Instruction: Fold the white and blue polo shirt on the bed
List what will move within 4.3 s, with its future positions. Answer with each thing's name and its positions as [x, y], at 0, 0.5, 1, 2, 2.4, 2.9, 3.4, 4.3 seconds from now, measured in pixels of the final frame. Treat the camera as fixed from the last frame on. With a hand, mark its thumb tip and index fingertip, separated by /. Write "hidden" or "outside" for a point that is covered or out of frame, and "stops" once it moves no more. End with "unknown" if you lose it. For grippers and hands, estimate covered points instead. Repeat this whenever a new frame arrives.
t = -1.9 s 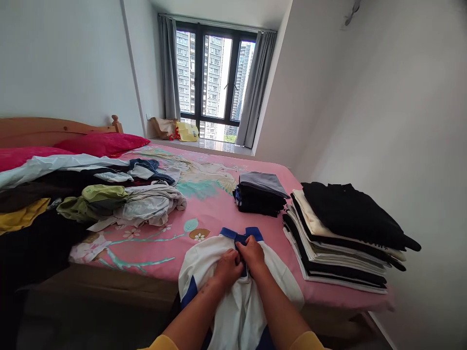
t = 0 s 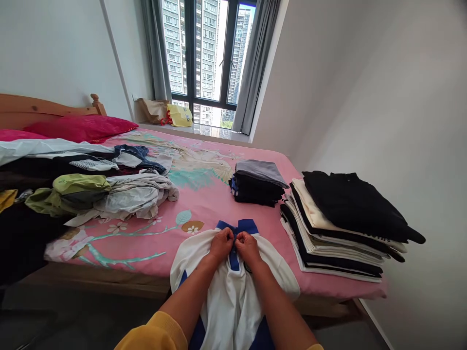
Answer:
white and blue polo shirt: [233, 285] [233, 285] [232, 286] [231, 287] [232, 289] [229, 289] [229, 305] outside
left hand: [231, 239]/[233, 239] [228, 239]/[231, 234] [229, 237]/[229, 234] [229, 238]/[230, 237] [233, 236]/[233, 237] [201, 232]/[201, 228] [186, 237]/[185, 238] outside
right hand: [237, 240]/[236, 240] [236, 241]/[234, 241] [236, 241]/[234, 241] [236, 238]/[237, 240] [235, 234]/[238, 238] [282, 255]/[280, 250] [291, 258]/[293, 259] outside

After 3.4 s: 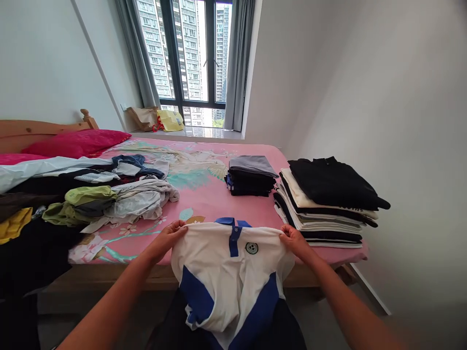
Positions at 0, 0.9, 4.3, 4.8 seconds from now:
white and blue polo shirt: [231, 277] [234, 312] [168, 190] [219, 213]
left hand: [189, 227]/[189, 230] outside [254, 157]/[254, 162] [219, 241]/[223, 239]
right hand: [281, 235]/[283, 236] outside/[290, 346] unknown

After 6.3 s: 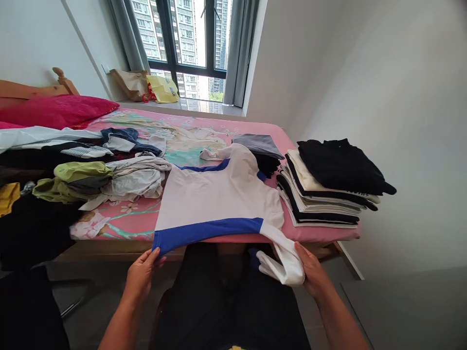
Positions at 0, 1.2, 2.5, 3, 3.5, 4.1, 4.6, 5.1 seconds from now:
white and blue polo shirt: [219, 201] [220, 203] [224, 212] [225, 214] [226, 214] [222, 215] [217, 211] [214, 211]
crumpled light gray garment: [138, 178] [138, 178] hidden hidden [34, 171] [63, 170] stops
right hand: [292, 245]/[285, 246] [279, 198]/[281, 196] [259, 210]/[260, 203] [259, 210]/[260, 204] [259, 210]/[259, 203] [259, 208]/[259, 201] [258, 206]/[258, 200] [222, 166]/[220, 164]

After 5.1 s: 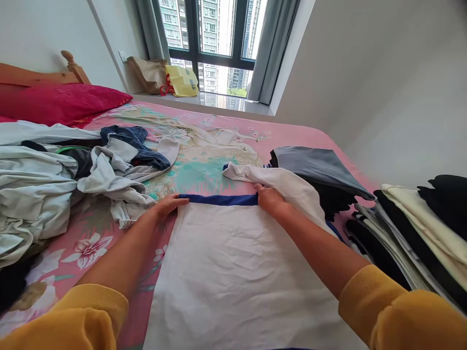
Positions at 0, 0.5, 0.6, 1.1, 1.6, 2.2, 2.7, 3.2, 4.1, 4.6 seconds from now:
white and blue polo shirt: [244, 267] [237, 263] [234, 264] [234, 265] [240, 251] [252, 250] [253, 251] [245, 242] [256, 255] [258, 259]
left hand: [192, 201]/[190, 199] [179, 186]/[178, 186] [183, 187]/[181, 187] [182, 194]/[182, 191] [190, 191]/[184, 189] [155, 239]/[156, 233] outside unknown

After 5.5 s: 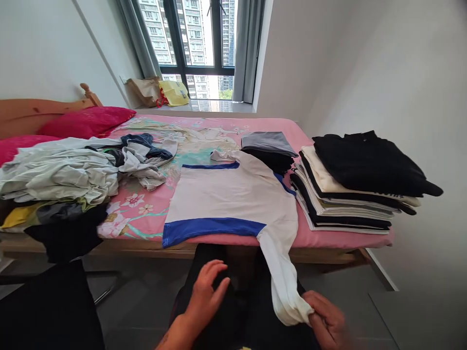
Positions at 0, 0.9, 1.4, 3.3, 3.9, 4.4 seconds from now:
white and blue polo shirt: [233, 200] [230, 200] [231, 198] [223, 192] [226, 196] [225, 197]
left hand: [227, 278]/[227, 268] [170, 247]/[163, 232] [162, 240]/[167, 232] [170, 208]/[166, 213] [166, 220]/[160, 223] [168, 219]/[163, 221]
right hand: [303, 308]/[301, 316] [285, 259]/[278, 249] [292, 258]/[289, 256] [282, 204]/[284, 206] [285, 212]/[288, 214] unknown

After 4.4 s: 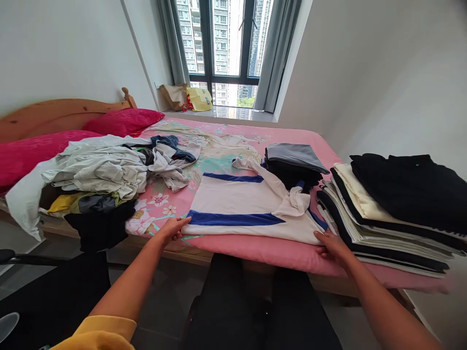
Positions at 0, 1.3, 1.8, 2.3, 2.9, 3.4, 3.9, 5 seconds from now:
left hand: [192, 222]/[187, 224] [195, 221]/[189, 222] [198, 217]/[195, 216] [193, 222]/[185, 226] [199, 222]/[197, 215] [254, 258]/[261, 244] [218, 230]/[220, 217] [228, 233]/[230, 221]

